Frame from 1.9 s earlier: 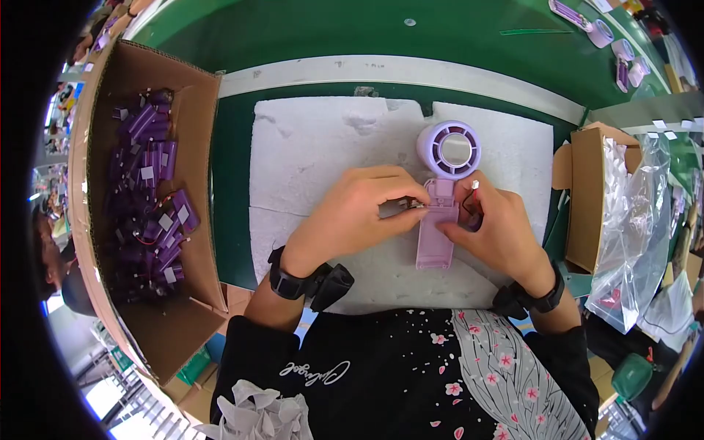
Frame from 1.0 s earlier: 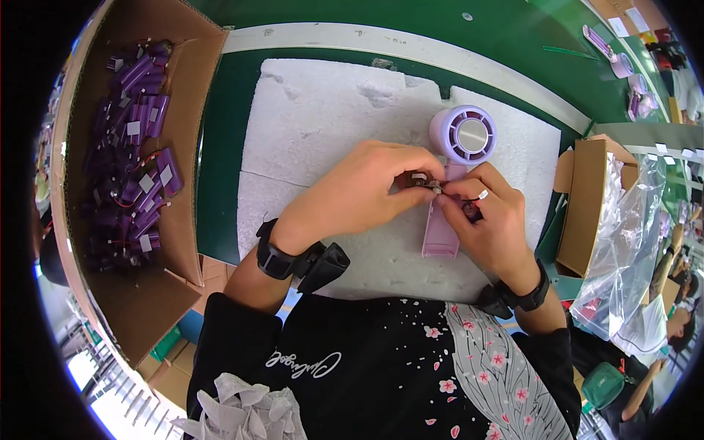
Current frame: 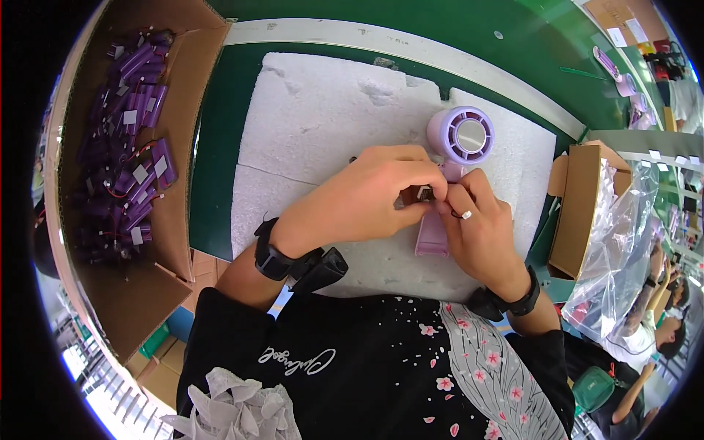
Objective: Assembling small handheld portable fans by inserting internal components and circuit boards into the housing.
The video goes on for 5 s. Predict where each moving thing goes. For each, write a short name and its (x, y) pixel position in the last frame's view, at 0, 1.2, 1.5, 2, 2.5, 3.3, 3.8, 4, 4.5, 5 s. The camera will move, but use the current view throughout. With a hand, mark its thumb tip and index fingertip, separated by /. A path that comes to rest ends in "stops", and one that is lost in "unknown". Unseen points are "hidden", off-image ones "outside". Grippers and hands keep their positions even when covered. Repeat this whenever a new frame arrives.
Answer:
small green circuit board: (421, 194) hidden hidden (417, 179) (422, 183) (424, 180) (424, 179) (427, 179) (427, 181) (442, 185)
left hand: (420, 208)/(431, 201) (428, 193)/(425, 193) (426, 193)/(428, 195) (413, 203)/(431, 178) (413, 208)/(429, 177) (413, 205)/(419, 175) (416, 201)/(420, 175) (412, 203)/(421, 176) (423, 202)/(429, 178) (419, 197)/(448, 172)
right hand: (445, 210)/(442, 197) (440, 208)/(443, 192) (445, 195)/(445, 186) (443, 202)/(441, 191) (446, 199)/(445, 188) (446, 197)/(448, 188) (443, 203)/(444, 191) (443, 205)/(442, 191) (445, 203)/(444, 189) (444, 200)/(456, 175)

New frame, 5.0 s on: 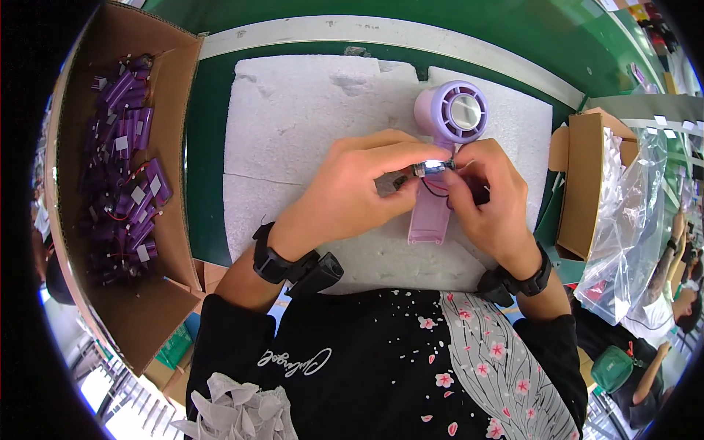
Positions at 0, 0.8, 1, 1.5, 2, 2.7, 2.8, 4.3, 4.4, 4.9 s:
lilac handheld fan housing: (441, 154) (442, 155) (443, 154) (445, 153) (447, 159) (448, 161) (448, 161) (437, 155) (431, 147) (420, 136)
purple battery pack with wires: (481, 192) (474, 188) (474, 188) (481, 196) (477, 206) hidden hidden (473, 207) (471, 203) (484, 203)
small green circuit board: (433, 168) (444, 168) (444, 169) (443, 165) (441, 175) (443, 177) (442, 178) (435, 172) (430, 164) (421, 153)
left hand: (410, 184)/(437, 155) (412, 179)/(432, 161) (412, 178)/(431, 160) (424, 180)/(437, 152) (422, 191)/(443, 157) (418, 197)/(454, 159) (417, 194)/(454, 159) (412, 183)/(449, 164) (406, 177)/(440, 155) (405, 168)/(428, 142)
right hand: (439, 184)/(448, 157) (440, 183)/(443, 150) (439, 181)/(445, 150) (449, 173)/(456, 158) (453, 188)/(455, 173) (457, 191)/(456, 171) (457, 190)/(457, 170) (456, 223)/(462, 186) (458, 226)/(456, 182) (505, 260)/(455, 156)

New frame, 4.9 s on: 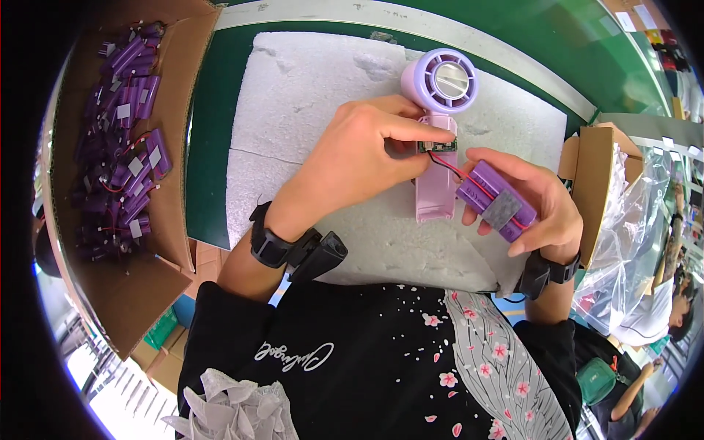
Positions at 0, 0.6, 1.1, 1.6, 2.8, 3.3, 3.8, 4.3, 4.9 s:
lilac handheld fan housing: (438, 128) (440, 129) (440, 130) (438, 131) (446, 132) (444, 123) (459, 137) (476, 133) outside
purple battery pack with wires: (497, 201) (514, 181) (465, 229) (439, 198) (444, 193) (441, 183) (454, 201) (469, 194) outside
left hand: (419, 158)/(445, 135) (420, 162)/(448, 140) (427, 163)/(449, 138) (421, 158)/(443, 140) (430, 170)/(450, 143) (429, 176)/(450, 136) (448, 191)/(471, 154) (464, 176)/(485, 147) (210, 138)/(180, 122)
right hand: (516, 260)/(470, 152) (572, 196)/(472, 152) (468, 276)/(457, 173) (446, 231)/(444, 161) (450, 224)/(470, 201) (440, 214)/(455, 150) (460, 167)/(469, 159) (473, 210)/(475, 179) (435, 217)/(432, 185)

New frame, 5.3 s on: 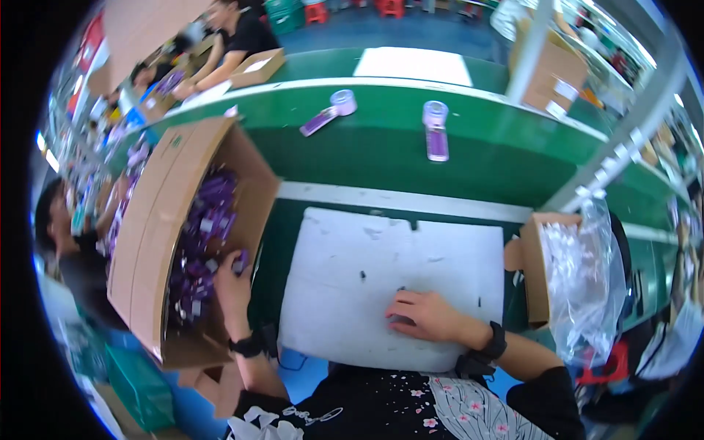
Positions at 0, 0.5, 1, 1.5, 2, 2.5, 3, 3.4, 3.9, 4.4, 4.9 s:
purple battery pack with wires: (240, 263) (409, 271) (417, 261) (451, 261) (453, 261) (453, 262) (453, 263) (460, 261) (464, 264) (460, 261) (459, 259)
left hand: (247, 270)/(236, 252) (402, 283)/(418, 256) (418, 279)/(422, 250) (447, 275)/(452, 248) (454, 267)/(461, 244) (452, 264)/(461, 244) (453, 267)/(464, 249) (461, 265)/(470, 247) stops
right hand: (395, 326)/(393, 313) (406, 275)/(399, 257) (424, 263)/(426, 245) (455, 271)/(465, 250) (457, 270)/(470, 244) (456, 270)/(447, 279) (458, 268)/(444, 274) (467, 266)/(452, 275) stops

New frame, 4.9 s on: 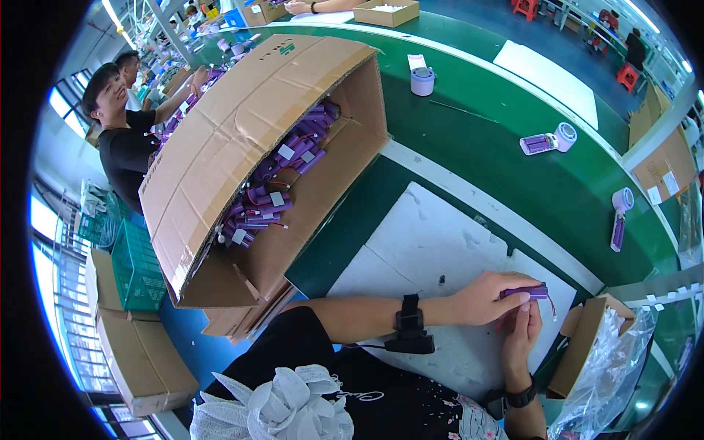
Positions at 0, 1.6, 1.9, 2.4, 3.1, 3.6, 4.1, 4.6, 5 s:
purple battery pack with wires: (525, 293) (522, 295) (526, 296) (502, 246) (499, 296) (477, 297) (484, 309) (481, 330) (491, 338)
lilac handheld fan housing: (421, 76) (421, 76) (421, 76) (421, 76) (421, 76) (470, 91) (492, 274) (500, 301) (499, 302)
small green circuit board: hidden hidden hidden hidden hidden hidden hidden (457, 278) (458, 298)
left hand: (525, 299)/(539, 284) (521, 307)/(538, 287) (524, 300)/(537, 287) (495, 247)/(505, 234) (470, 137)/(485, 104) (453, 106)/(472, 92) (514, 219)/(479, 198) (459, 299)/(476, 261) (455, 315)/(467, 298)
right hand: (527, 301)/(511, 302) (527, 304)/(511, 301) (527, 305)/(512, 303) (540, 287)/(538, 269) (509, 275)/(508, 271) (475, 279)/(480, 269) (485, 281)/(480, 282) (476, 302)/(488, 290) (483, 323)/(490, 310)

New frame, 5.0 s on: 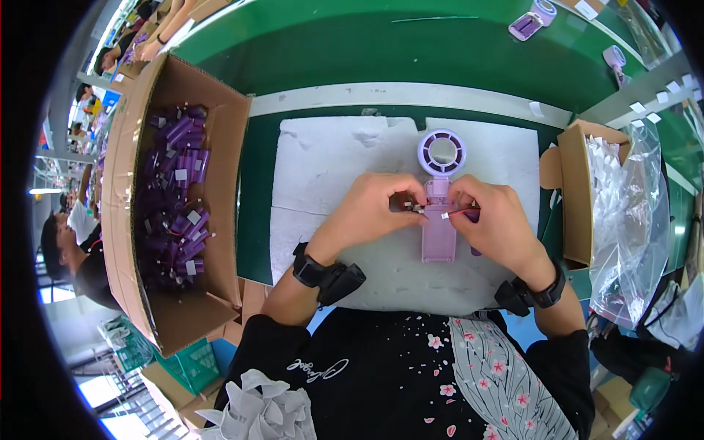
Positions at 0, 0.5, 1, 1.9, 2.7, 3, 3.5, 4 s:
purple battery pack with wires: (474, 231) (468, 227) (474, 230) (473, 236) (465, 237) (477, 233) (484, 245) (484, 250)
small green circuit board: (414, 206) (424, 213) (433, 222) (435, 212) (441, 204) (434, 199) (439, 197) (433, 209)
left hand: (422, 224)/(422, 201) (427, 228)/(429, 210) (428, 228)/(440, 213) (421, 231)/(434, 224) (438, 241)/(441, 224) (441, 229)/(437, 216) (441, 215)/(438, 217) (429, 228)/(446, 199)
right hand: (456, 219)/(455, 202) (448, 222)/(446, 209) (449, 227)/(452, 214) (450, 233)/(454, 226) (451, 232)/(454, 220) (452, 231)/(455, 215) (456, 224)/(456, 211) (455, 229)/(455, 218)

